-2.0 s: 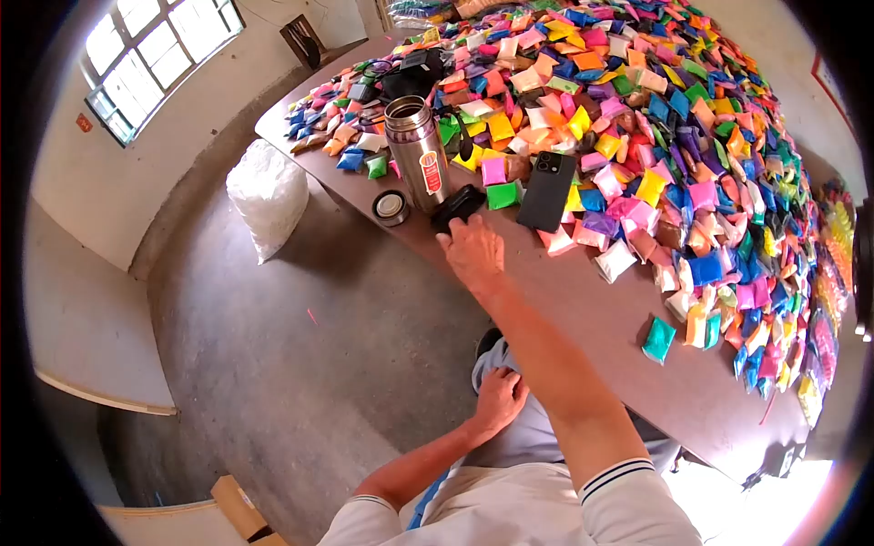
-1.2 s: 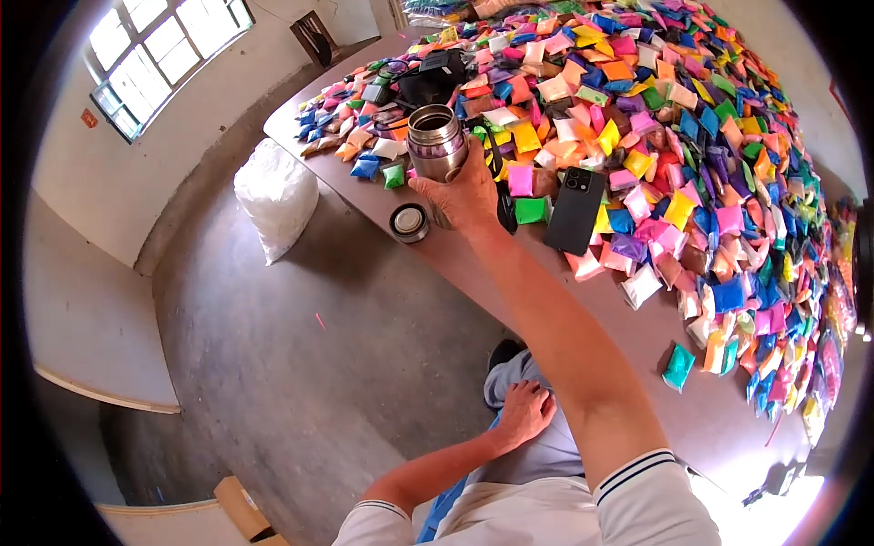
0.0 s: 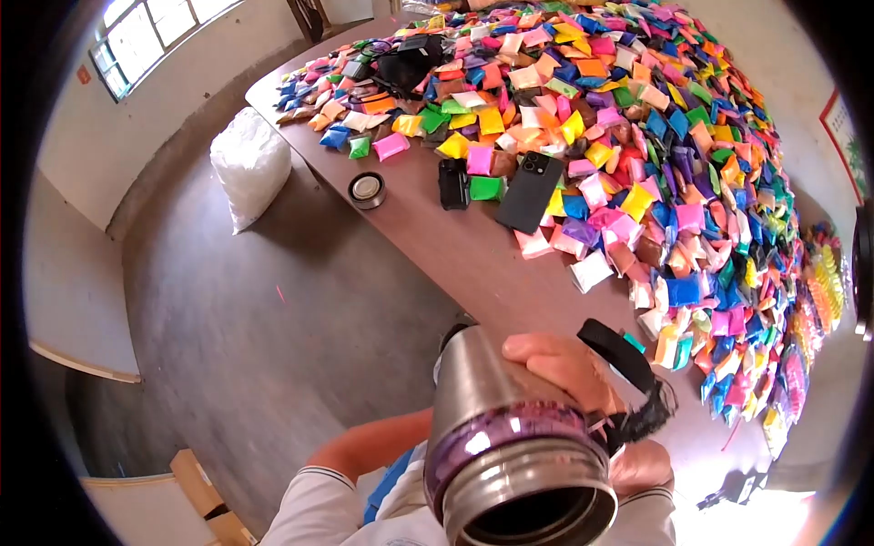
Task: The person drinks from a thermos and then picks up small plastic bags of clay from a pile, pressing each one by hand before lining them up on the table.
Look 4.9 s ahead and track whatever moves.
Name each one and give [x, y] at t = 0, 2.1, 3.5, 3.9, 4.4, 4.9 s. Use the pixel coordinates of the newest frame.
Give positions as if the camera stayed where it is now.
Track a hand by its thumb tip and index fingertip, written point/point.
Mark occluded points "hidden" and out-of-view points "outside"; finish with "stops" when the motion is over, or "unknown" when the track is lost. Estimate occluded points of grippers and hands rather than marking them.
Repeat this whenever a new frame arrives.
stainless steel thermos: [503, 437] [642, 457] [455, 168] [463, 195] stops
teal bag of clay: [683, 351] [683, 351] [683, 351] [683, 351] [683, 349] [620, 462]
left hand: [496, 386]/[503, 378] [478, 366]/[488, 358] [500, 373]/[493, 376] [502, 372]/[491, 375] [522, 390]/[508, 389] [594, 454]/[581, 465]
right hand: [493, 453]/[523, 363] [674, 518]/[726, 471] [449, 215]/[489, 163] [563, 300]/[574, 277] [678, 363]/[694, 356] [624, 473]/[626, 458]

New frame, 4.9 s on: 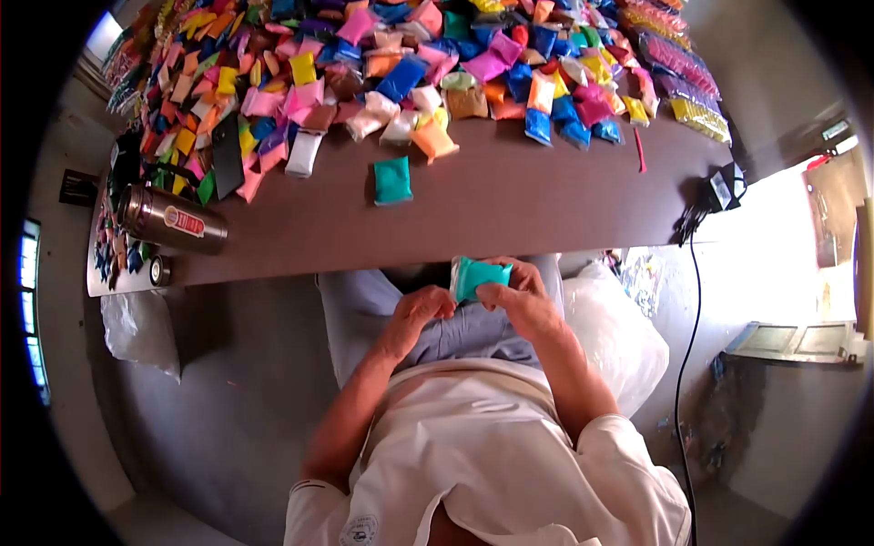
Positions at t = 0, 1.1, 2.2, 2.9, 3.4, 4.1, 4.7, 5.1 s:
teal bag of clay: [479, 278] [479, 302] [481, 323] [465, 317] [437, 319] [395, 321] [424, 329] [440, 328]
left hand: [439, 294]/[452, 311] [467, 321]/[471, 330] [491, 350]/[485, 337] [473, 342]/[472, 347] [443, 333]/[453, 351] [401, 338]/[415, 353] [439, 352]/[444, 360] [453, 350]/[454, 361]
right hand: [483, 289]/[475, 271] [473, 306]/[466, 299] [478, 334]/[476, 330] [471, 319]/[465, 317] [432, 218]/[420, 192] [366, 259]/[374, 249] [437, 338]/[439, 342] [452, 342]/[451, 347]

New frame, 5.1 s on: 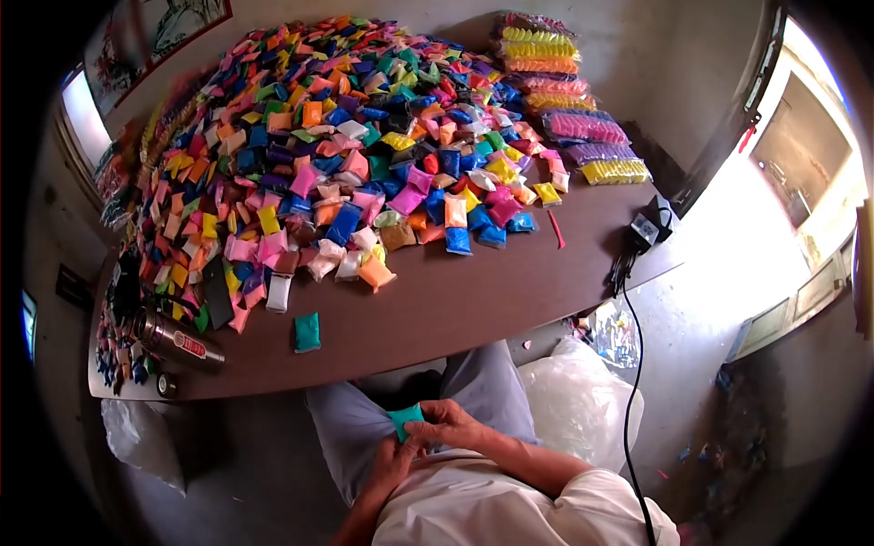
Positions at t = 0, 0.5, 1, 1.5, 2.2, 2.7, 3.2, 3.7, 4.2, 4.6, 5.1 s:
teal bag of clay: [406, 420] [411, 424] [379, 339] [333, 326] [324, 326] stops
teal bag of clay: [378, 167] [378, 167] [378, 167] [378, 167] [378, 167] [373, 161] [378, 163] [376, 161] [388, 318] [397, 356] [400, 357]
left hand: [417, 435]/[423, 445] [422, 437]/[428, 449] [373, 408]/[384, 428] [257, 336]/[272, 351] [275, 338]/[275, 352] [274, 339]/[275, 354] [270, 338]/[272, 357] [272, 345]/[276, 361] [325, 360]/[334, 373] [394, 372]/[395, 370] [397, 370]/[395, 378]
right hand: [410, 426]/[413, 432] [414, 429]/[415, 430] [382, 344]/[387, 323] [333, 323]/[338, 298] [324, 311]/[322, 298] [363, 173]/[375, 164] [375, 171]/[387, 168] [371, 169]/[375, 169] [392, 314]/[385, 310] [400, 356]/[395, 348] [395, 353]/[391, 350]

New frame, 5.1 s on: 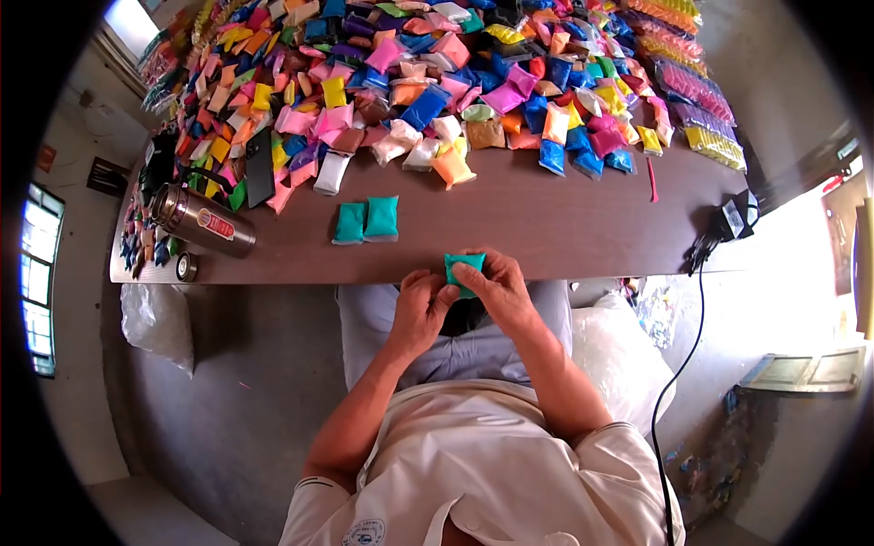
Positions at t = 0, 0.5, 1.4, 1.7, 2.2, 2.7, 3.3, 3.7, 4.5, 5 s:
teal bag of clay: [464, 272] [461, 274] [454, 270] [454, 240] [421, 218] [402, 214] [389, 214] stops
teal bag of clay: hidden hidden hidden hidden hidden hidden hidden hidden [486, 87] [509, 106]
left hand: [458, 287]/[450, 294] [449, 283]/[449, 293] [454, 289]/[453, 298] [450, 285]/[450, 301] [458, 295]/[451, 302] [460, 300]/[449, 306] [463, 303]/[449, 314] [462, 306]/[451, 313] stops
right hand: [462, 266]/[456, 262] [473, 268]/[461, 265] [450, 268]/[449, 269] [451, 235]/[454, 236] [423, 216]/[442, 189] [411, 218]/[414, 198] [454, 132]/[446, 113] [503, 101]/[496, 87] [500, 87]/[496, 74] [524, 104]/[520, 109]

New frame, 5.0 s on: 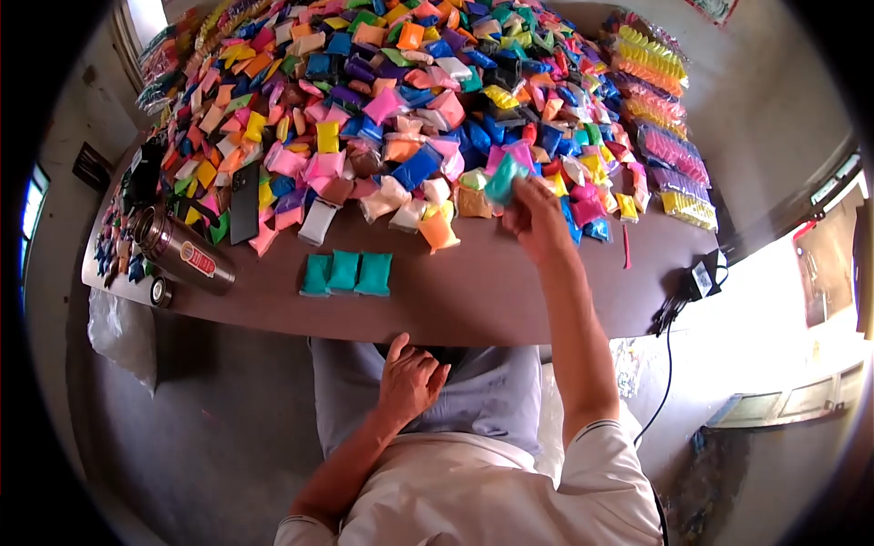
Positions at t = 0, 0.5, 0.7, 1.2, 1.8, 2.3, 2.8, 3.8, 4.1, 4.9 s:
teal bag of clay: [503, 180] [466, 349] [461, 351] [461, 354] [455, 350] [454, 351] [453, 352] [460, 354] [452, 350] [433, 342]
left hand: [447, 367]/[435, 374] [450, 370]/[438, 371] [449, 374]/[437, 370] [442, 367]/[435, 371] [436, 367]/[435, 375] [431, 364]/[432, 372] [434, 363]/[425, 376] [432, 366]/[432, 375] [429, 365]/[435, 370] [440, 374]/[437, 376]
right hand: [518, 179]/[513, 184] [472, 349]/[469, 345] [469, 354]/[469, 340] [454, 358]/[452, 359] [450, 357]/[448, 356] [447, 353]/[444, 356] [460, 350]/[446, 352] [444, 365]/[451, 357] [435, 357]/[446, 354] [433, 350]/[454, 350]

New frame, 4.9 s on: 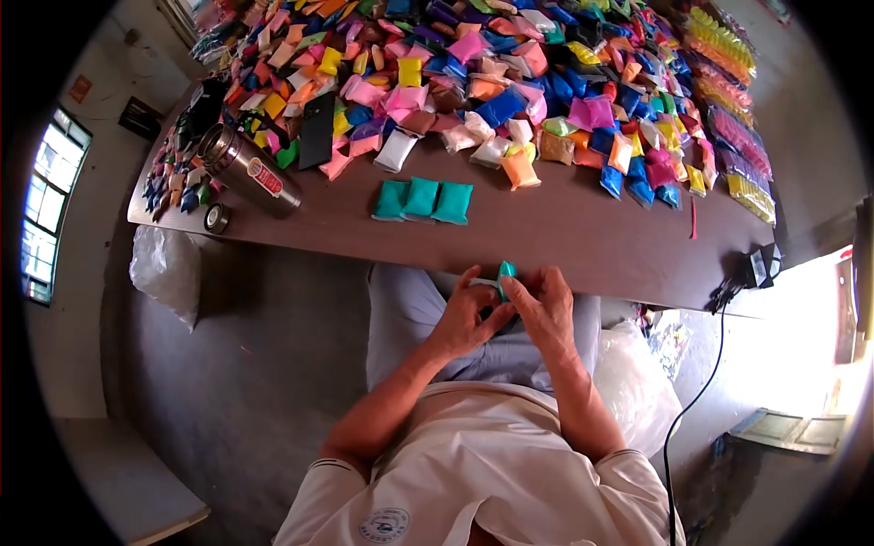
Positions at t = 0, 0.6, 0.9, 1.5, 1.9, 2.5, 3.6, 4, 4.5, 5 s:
teal bag of clay: [505, 278] [533, 284] [520, 288] [504, 221] [488, 205] stops
teal bag of clay: [553, 33] [553, 33] [553, 33] [553, 33] [553, 33] [553, 33] [589, 60] [566, 196] [521, 303] [520, 310]
left hand: [510, 311]/[506, 314] [515, 313]/[504, 310] [516, 311]/[511, 306] [509, 309]/[499, 315] [467, 305]/[468, 326] [485, 316]/[472, 327] [483, 308]/[473, 315] [484, 315]/[479, 326] [469, 303]/[492, 336] [504, 319]/[520, 331]
right hand: [508, 283]/[527, 287] [544, 281]/[540, 270] [533, 285]/[527, 271] [508, 216]/[514, 208] [490, 203]/[506, 178] [542, 120]/[545, 111] [594, 74]/[597, 60] [590, 196]/[568, 199] [533, 300]/[520, 294] [539, 310]/[531, 295]

